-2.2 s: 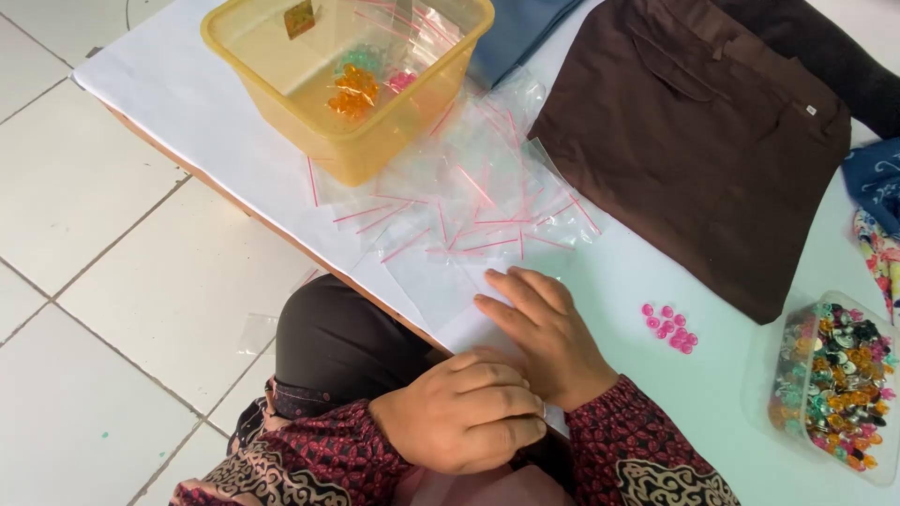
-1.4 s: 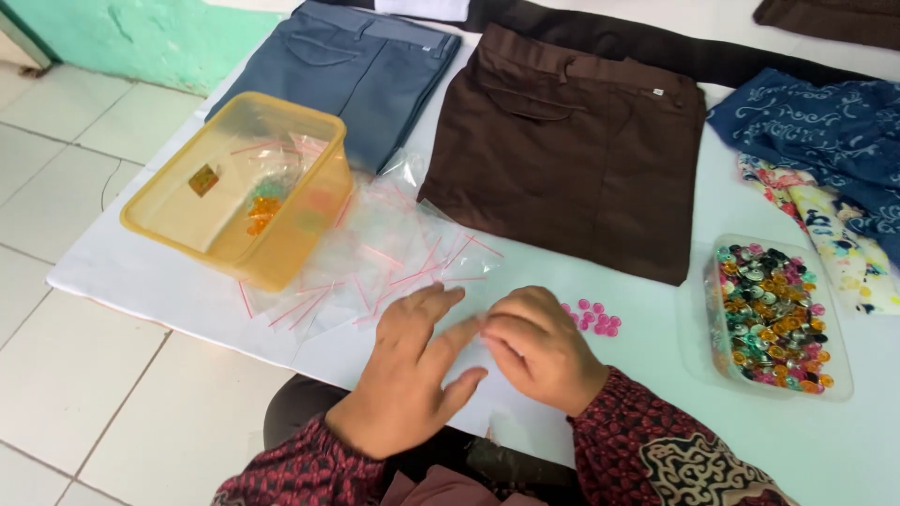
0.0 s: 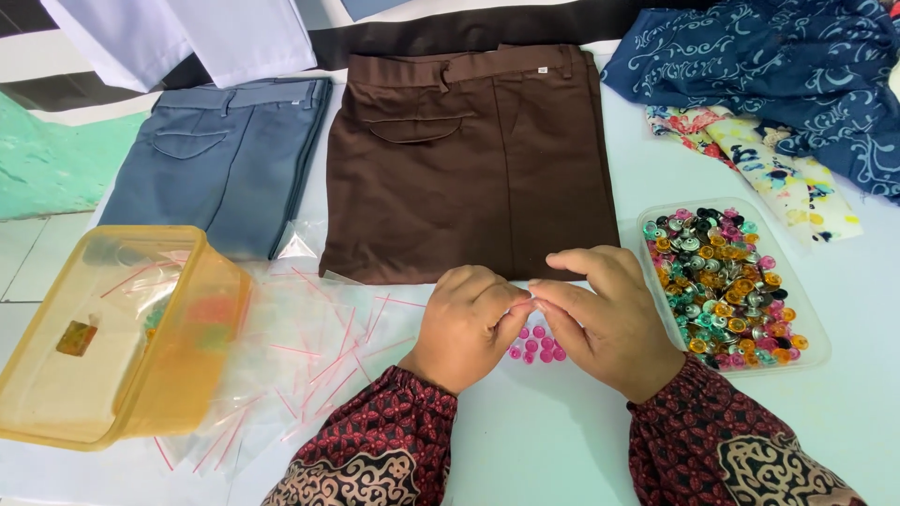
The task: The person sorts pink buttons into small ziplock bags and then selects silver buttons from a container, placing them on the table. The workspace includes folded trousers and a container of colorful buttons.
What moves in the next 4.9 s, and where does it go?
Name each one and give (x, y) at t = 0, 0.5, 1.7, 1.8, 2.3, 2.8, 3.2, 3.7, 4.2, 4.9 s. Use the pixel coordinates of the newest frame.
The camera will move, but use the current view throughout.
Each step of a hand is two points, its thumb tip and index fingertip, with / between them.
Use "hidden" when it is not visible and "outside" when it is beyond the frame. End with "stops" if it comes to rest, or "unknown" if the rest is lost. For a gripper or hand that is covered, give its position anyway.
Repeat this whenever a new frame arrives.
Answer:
small clear ziplock bag: (533, 297) (537, 282) (529, 278) (530, 277) (519, 266) (525, 258) (526, 269) (529, 275) (531, 283) (483, 259)
left hand: (522, 292)/(521, 301) (515, 283)/(520, 283) (518, 291)/(507, 299) (518, 289)/(505, 299) (526, 289)/(519, 271) (499, 269)/(492, 256) (481, 258)/(486, 267) (534, 315)/(523, 237) (533, 299)/(534, 249) (506, 276)/(478, 222)
right hand: (545, 298)/(531, 287) (561, 277)/(554, 271) (540, 298)/(539, 291) (538, 302)/(541, 296) (536, 304)/(529, 282) (570, 275)/(552, 264) (578, 271)/(551, 282) (550, 293)/(524, 293) (548, 304)/(522, 301) (564, 336)/(551, 329)

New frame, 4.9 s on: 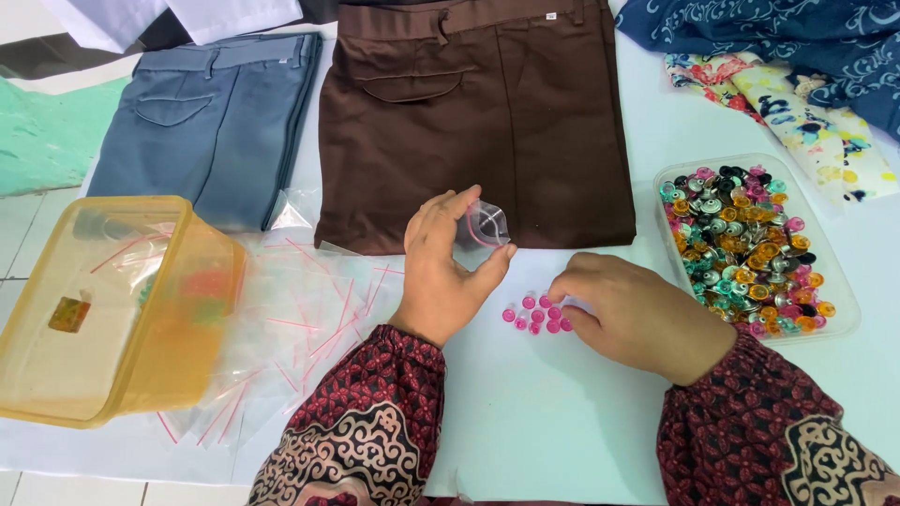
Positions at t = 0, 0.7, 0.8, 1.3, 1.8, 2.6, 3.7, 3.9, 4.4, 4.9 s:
small clear ziplock bag: (482, 231) (506, 244) (513, 247) (488, 234) (463, 219) (485, 236) (518, 255) (529, 277) (450, 212) (491, 239)
pink button: (565, 325) (565, 325) (565, 325) (565, 325) (565, 325) hidden (564, 279) hidden hidden hidden
left hand: (507, 249)/(476, 191) (529, 271)/(505, 207) (533, 278)/(514, 213) (518, 256)/(483, 189) (495, 235)/(452, 178) (521, 256)/(480, 188) (542, 283)/(524, 211) (550, 305)/(546, 232) (473, 225)/(441, 172) (522, 263)/(492, 193)
right hand: (569, 311)/(555, 304) (564, 279)/(577, 296) (573, 265)/(560, 271) (562, 275)/(553, 269) (560, 326)/(543, 312) (561, 321)/(568, 331) (568, 283)/(557, 274) (559, 282)/(548, 276) (553, 298)/(555, 306) (548, 312)/(528, 309)

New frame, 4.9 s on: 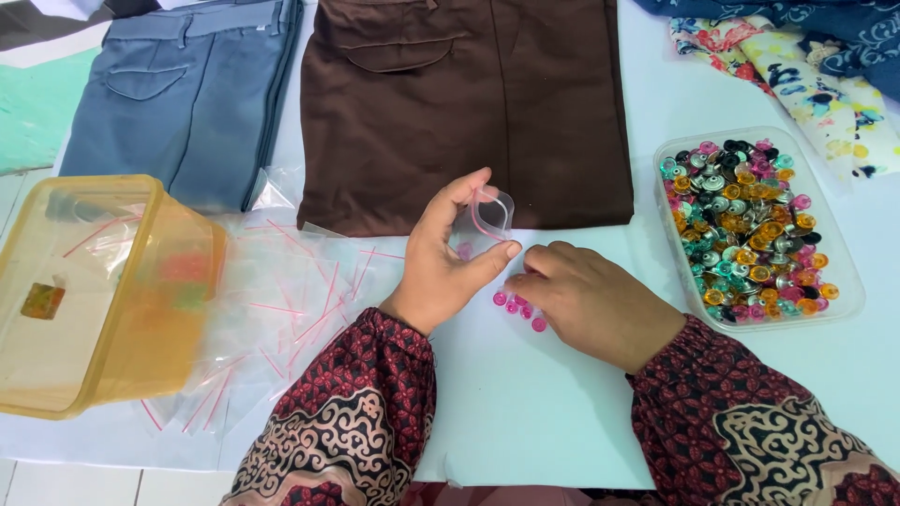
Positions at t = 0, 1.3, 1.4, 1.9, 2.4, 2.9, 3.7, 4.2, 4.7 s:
small clear ziplock bag: (482, 222) (445, 200) (451, 201) (471, 222) (478, 226) (509, 260) (440, 204) (466, 218) (486, 238)
pink button: (526, 311) (526, 311) (526, 311) (526, 311) (526, 311) (526, 311) (526, 311) (539, 283) (554, 252)
pink button: (539, 323) (539, 323) (539, 323) (534, 289) (556, 251) (559, 254) hidden hidden hidden
left hand: (516, 247)/(483, 172) (476, 214)/(437, 155) (483, 218)/(444, 157) (509, 246)/(474, 171) (511, 266)/(479, 178) (539, 295)/(535, 213) (463, 217)/(430, 154) (499, 246)/(458, 170) (517, 265)/(491, 186)
right hand: (543, 298)/(522, 294) (525, 340)/(504, 290) (527, 336)/(505, 290) (539, 296)/(545, 300) (572, 255)/(570, 240) (577, 261)/(579, 249) (519, 300)/(529, 295) (512, 316)/(522, 326) (560, 260)/(545, 256)

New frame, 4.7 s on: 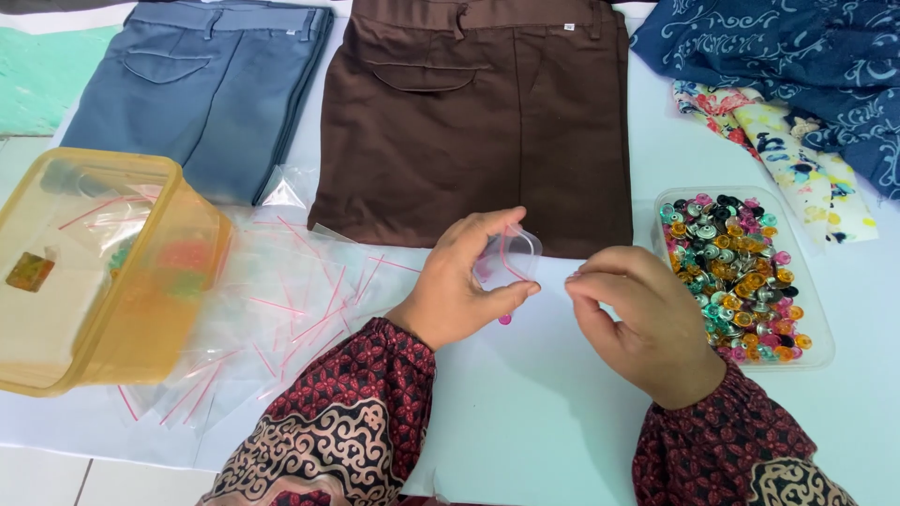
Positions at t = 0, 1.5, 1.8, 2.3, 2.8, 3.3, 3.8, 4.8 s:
small clear ziplock bag: (508, 259) (510, 257) (476, 223) (499, 252) (523, 273) (524, 270) (533, 281) (552, 271)
pink button: (505, 318) (505, 318) (516, 309) (540, 291) hidden hidden hidden hidden
left hand: (533, 288)/(520, 210) (533, 289)/(525, 214) (499, 245)/(475, 181) (523, 280)/(516, 210) (542, 303)/(539, 232) (536, 290)/(533, 232) (513, 257)/(517, 257) (537, 304)/(540, 266)
right hand: (577, 287)/(566, 281) (578, 290)/(575, 282) (506, 328)/(487, 316) (548, 299)/(538, 299) (538, 309)/(556, 266) (565, 278)/(563, 267) (557, 280)/(564, 252) (595, 268)/(593, 263)

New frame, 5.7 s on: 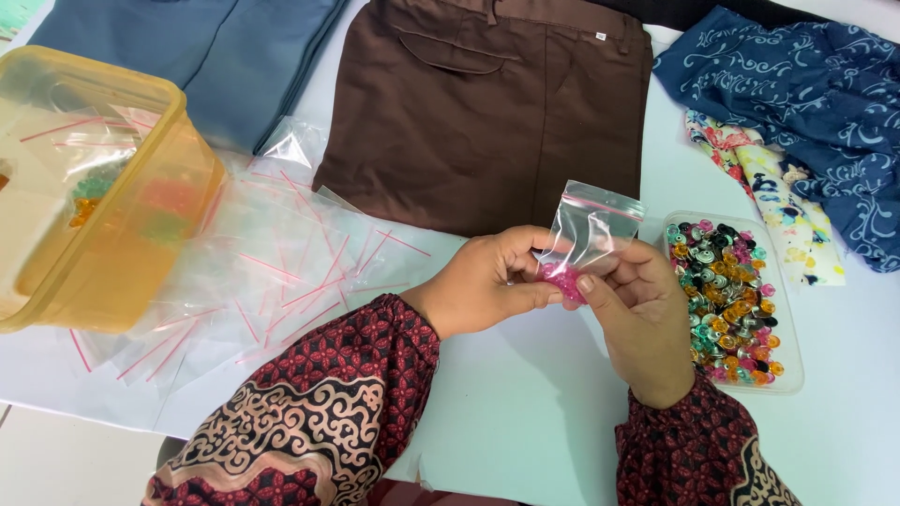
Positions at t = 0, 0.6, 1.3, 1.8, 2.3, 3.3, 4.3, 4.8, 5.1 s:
small clear ziplock bag: (586, 242) (587, 242) (572, 239) (556, 260) (531, 283) (530, 314) (526, 320) stops
left hand: (555, 296)/(565, 251) (564, 290)/(562, 269) (551, 267)/(550, 258) (532, 290)/(541, 252) (510, 277)/(516, 271) (508, 305)/(505, 306) (494, 314)/(510, 313) (476, 303)/(482, 330) (466, 302)/(478, 329)
right hand: (581, 280)/(599, 241) (570, 287)/(591, 242) (573, 286)/(586, 244) (567, 287)/(578, 244) (561, 286)/(555, 266) (551, 327)/(543, 334) (561, 332)/(525, 318) (562, 333)/(526, 334) (568, 330)/(543, 335)

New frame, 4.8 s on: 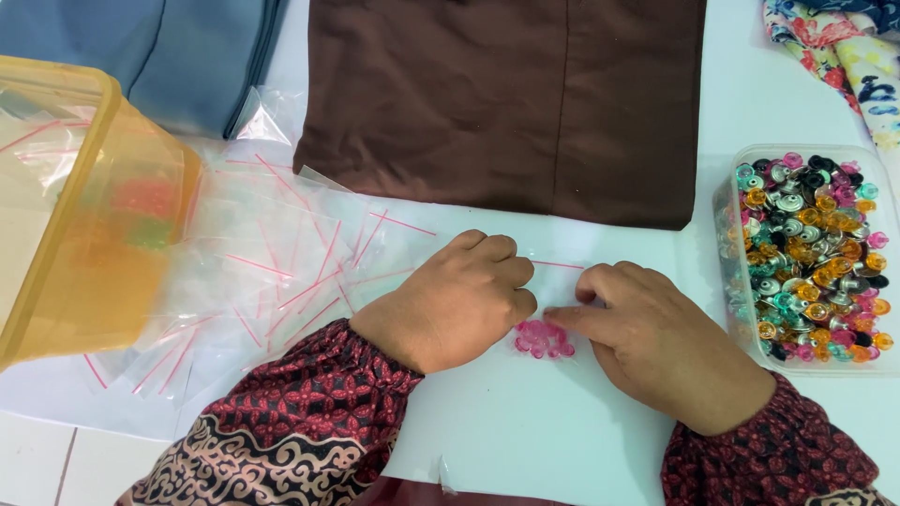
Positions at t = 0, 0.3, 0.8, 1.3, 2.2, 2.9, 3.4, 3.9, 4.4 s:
left hand: (486, 290)/(494, 321) (475, 289)/(489, 321) (471, 293)/(490, 321) (470, 292)/(489, 321) (501, 302)/(533, 322) (501, 299)/(504, 323) (498, 299)/(507, 321) (503, 315)/(514, 289) (508, 314)/(494, 294)
right hand: (591, 318)/(546, 323) (598, 315)/(568, 323) (609, 325)/(579, 344) (565, 335)/(571, 320) (571, 307)/(591, 310) (593, 314)/(548, 305) (597, 310)/(545, 290) (618, 288)/(564, 252) (620, 291)/(569, 256)

